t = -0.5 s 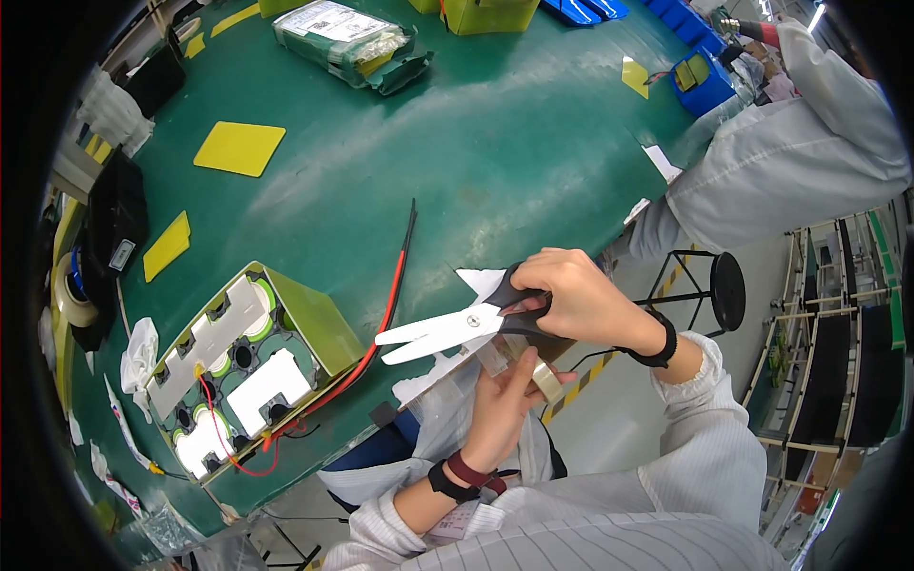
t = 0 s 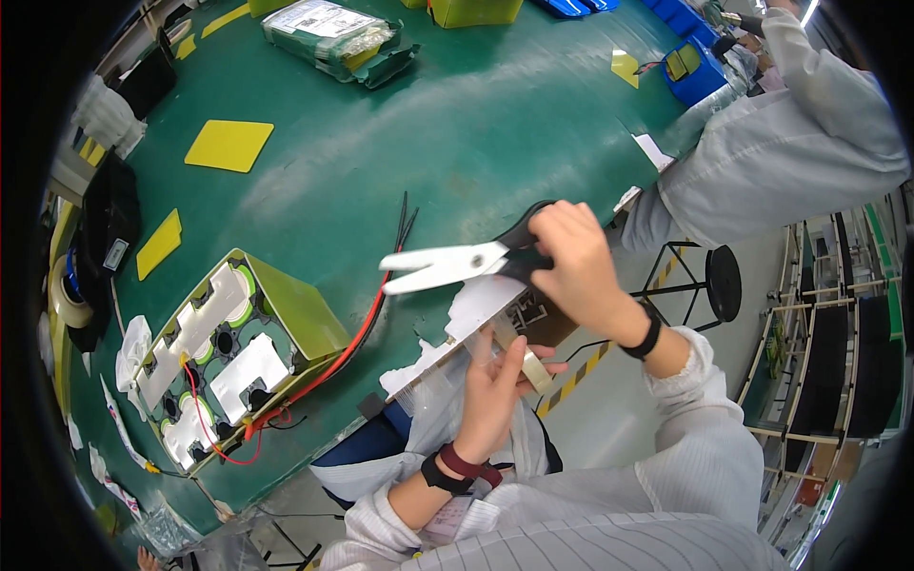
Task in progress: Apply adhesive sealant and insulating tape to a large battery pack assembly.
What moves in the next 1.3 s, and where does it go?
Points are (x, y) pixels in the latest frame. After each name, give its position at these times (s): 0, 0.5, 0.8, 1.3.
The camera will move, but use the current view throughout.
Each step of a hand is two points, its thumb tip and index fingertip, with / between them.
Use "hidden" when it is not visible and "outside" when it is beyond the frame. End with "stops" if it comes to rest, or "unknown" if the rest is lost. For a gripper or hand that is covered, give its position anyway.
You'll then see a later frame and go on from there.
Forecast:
black-handled scissors: (480, 260) (577, 290) (554, 297) (546, 301)
right hand: (539, 263)/(540, 241) (627, 325)/(635, 265) (605, 330)/(619, 269) (598, 328)/(613, 269)

